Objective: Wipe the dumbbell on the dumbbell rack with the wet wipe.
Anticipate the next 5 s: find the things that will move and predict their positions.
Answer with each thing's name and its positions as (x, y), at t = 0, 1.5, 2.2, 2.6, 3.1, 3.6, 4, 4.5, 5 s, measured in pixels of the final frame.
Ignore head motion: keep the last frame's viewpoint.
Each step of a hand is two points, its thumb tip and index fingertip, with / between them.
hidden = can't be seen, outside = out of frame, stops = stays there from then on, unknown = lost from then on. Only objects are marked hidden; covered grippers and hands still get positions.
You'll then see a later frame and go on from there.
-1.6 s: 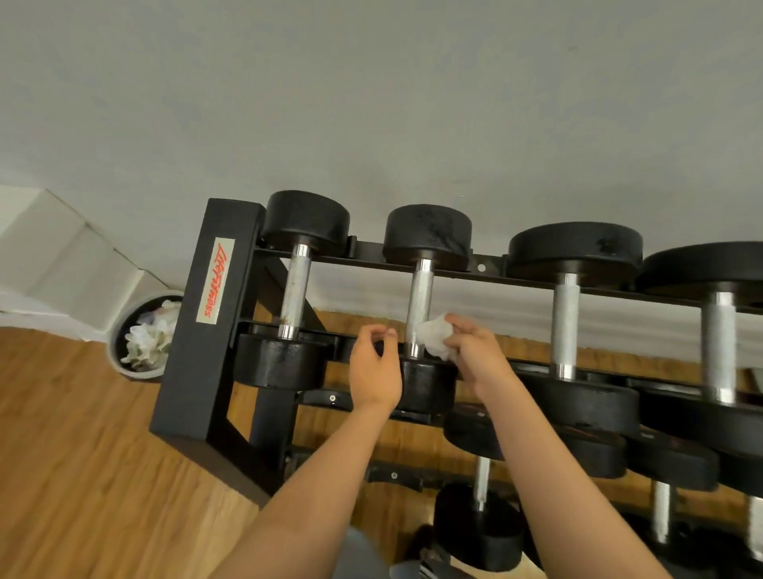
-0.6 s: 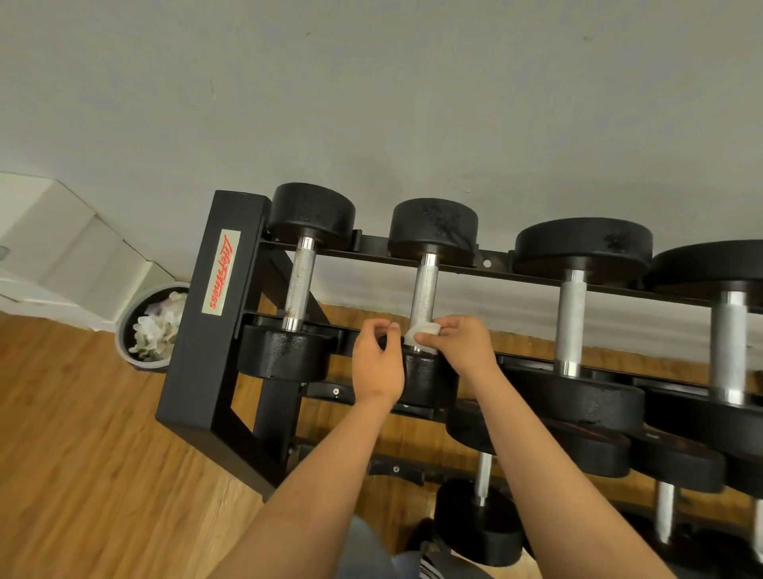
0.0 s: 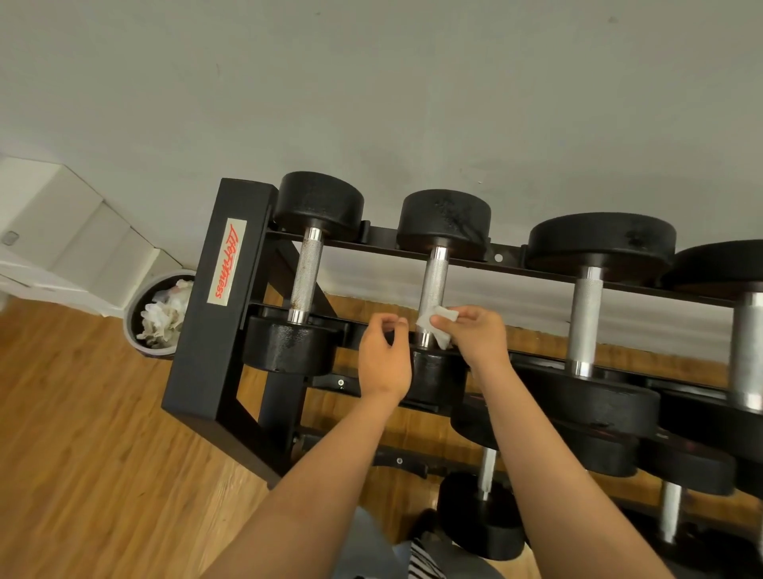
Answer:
white wet wipe: (436, 324) (439, 258) (446, 271) (442, 300) (433, 320) (437, 321) (445, 262) (435, 320) (437, 325)
right hand: (432, 315)/(442, 310) (439, 247)/(447, 260) (436, 263)/(443, 264) (429, 294)/(437, 290) (422, 309)/(432, 306) (420, 322)/(433, 313) (432, 245)/(446, 263) (420, 316)/(432, 312) (422, 326)/(432, 327)

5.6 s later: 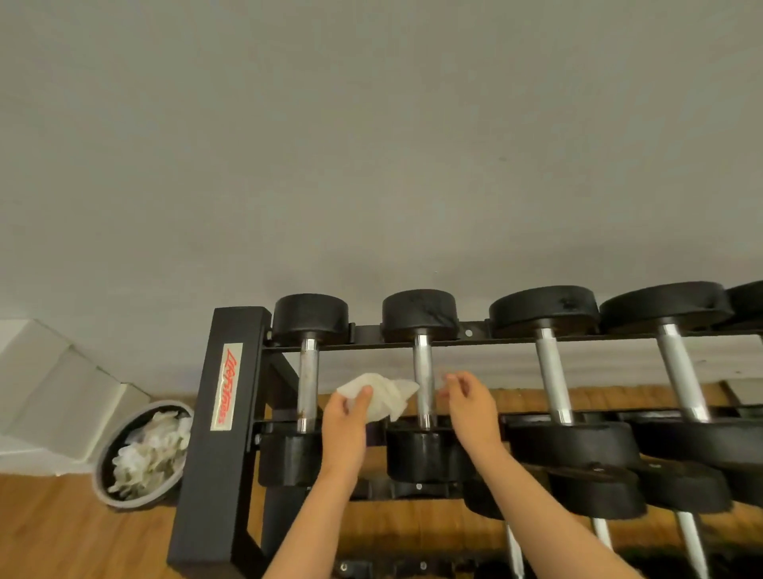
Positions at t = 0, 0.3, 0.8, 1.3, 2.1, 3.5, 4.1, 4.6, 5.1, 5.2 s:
white wet wipe: (379, 395) (409, 406) (430, 407) (421, 405) (414, 371) (417, 346) (412, 354) (412, 356) (425, 408) (424, 408)
left hand: (368, 389)/(363, 382) (417, 406)/(421, 414) (439, 421)/(424, 410) (428, 405)/(419, 409) (422, 363)/(419, 363) (424, 338)/(415, 343) (420, 345)/(419, 351) (424, 350)/(421, 352) (434, 425)/(424, 414) (435, 426)/(425, 416)
right hand: (447, 377)/(439, 382) (453, 390)/(442, 403) stops

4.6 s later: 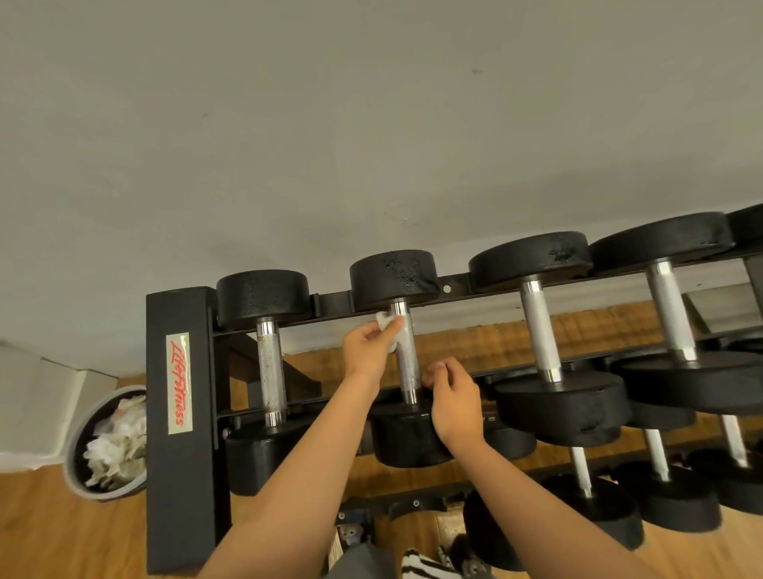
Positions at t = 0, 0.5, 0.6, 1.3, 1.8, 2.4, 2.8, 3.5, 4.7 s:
white wet wipe: (387, 327) (406, 383) (405, 383) (394, 317) (407, 353) (393, 322) (398, 312) (397, 251) (354, 269)
left hand: (400, 321)/(397, 322) (417, 401)/(405, 389) (418, 402)/(407, 390) (405, 310)/(402, 316) (422, 351)/(407, 354) (406, 315)/(401, 328) (405, 319)/(404, 304) (433, 300)/(402, 248) (432, 330)/(355, 268)

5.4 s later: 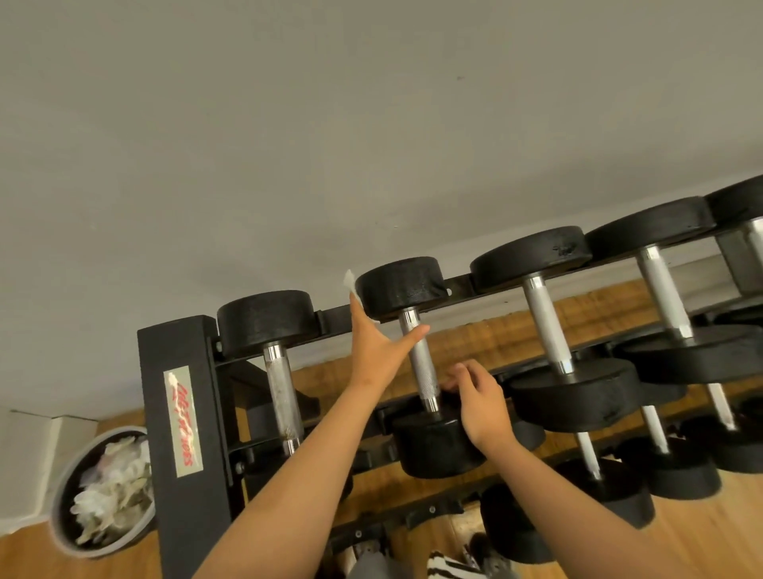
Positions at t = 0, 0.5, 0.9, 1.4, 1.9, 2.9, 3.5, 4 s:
white wet wipe: (352, 285) (411, 257) (422, 271) (407, 273) (417, 279) (435, 302) (437, 304) (428, 267)
left hand: (429, 328)/(359, 285) (473, 329)/(423, 257) (437, 310)/(393, 275) (415, 354)/(378, 345) (411, 354)/(376, 348) (414, 353)/(382, 349) (410, 355)/(383, 350) (411, 354)/(388, 353)
right hand: (457, 366)/(446, 381) (461, 364)/(452, 386) (454, 367)/(442, 385) (413, 270)/(420, 232) (421, 298)/(428, 257) (409, 336)/(448, 267) (411, 314)/(436, 272) (414, 299)/(416, 254)

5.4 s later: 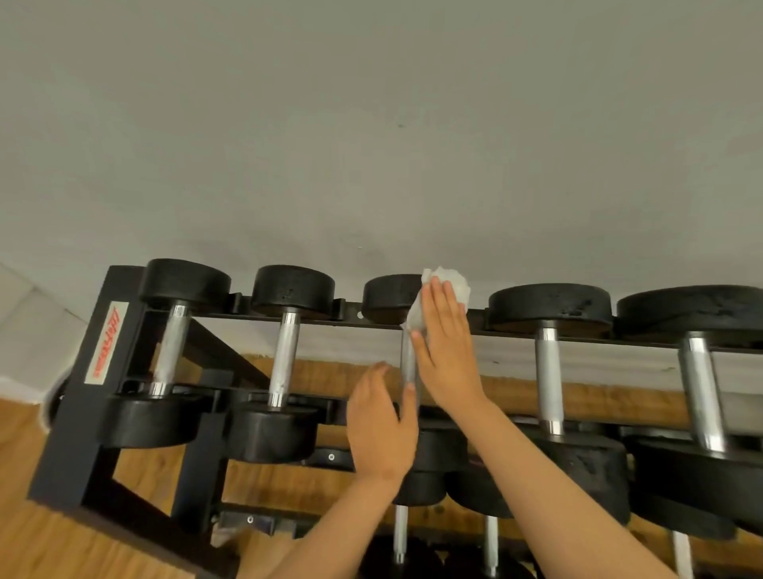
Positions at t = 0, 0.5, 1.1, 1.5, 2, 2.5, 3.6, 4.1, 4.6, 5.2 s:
white wet wipe: (439, 295) (448, 298) (459, 311) (459, 324) (442, 295) (419, 294) (394, 303) (387, 305) (374, 321) (384, 312)
left hand: (404, 377)/(386, 360) (397, 379)/(383, 365) (395, 381)/(384, 369) (396, 381)/(385, 368) (396, 380)/(385, 366) (393, 379)/(384, 365) (419, 325)/(400, 275) (409, 309)/(374, 268) (412, 333)/(374, 292) (386, 335)/(381, 276)
right hand: (415, 325)/(430, 284) (430, 318)/(464, 271) (420, 325)/(468, 285) (423, 327)/(461, 300) (408, 319)/(438, 272) (410, 364)/(423, 320) (414, 374)/(422, 356) stops

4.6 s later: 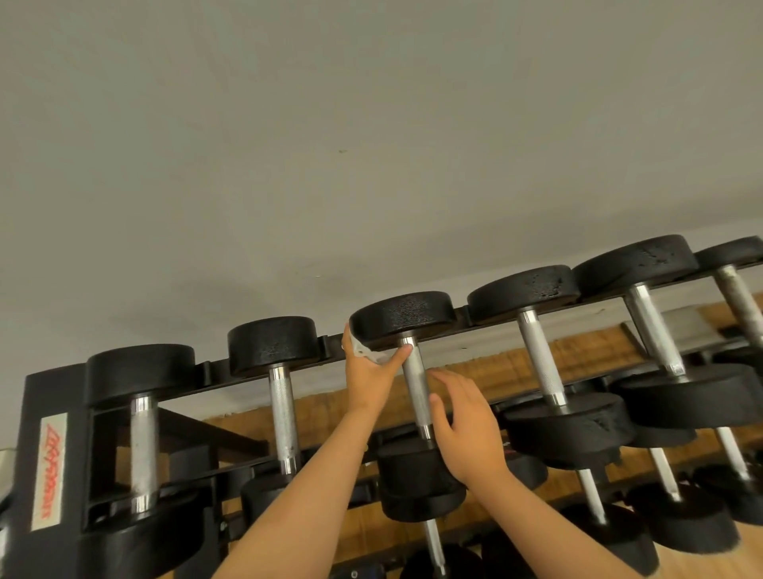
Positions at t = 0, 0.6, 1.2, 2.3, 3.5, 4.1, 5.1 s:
white wet wipe: (367, 350) (383, 340) (411, 351) (414, 351) (411, 363) (422, 408) (424, 423)
left hand: (410, 351)/(358, 320) (389, 362)/(372, 306) (424, 347)/(415, 348) (412, 337)/(417, 349) (403, 347)/(418, 355) (432, 390)/(423, 386) (438, 436)/(428, 408)
right hand: (431, 394)/(430, 368) (431, 394)/(432, 372) (437, 392)/(430, 378) (437, 392)/(433, 372) (438, 391)/(431, 373) (450, 388)/(440, 375) (461, 388)/(449, 383)

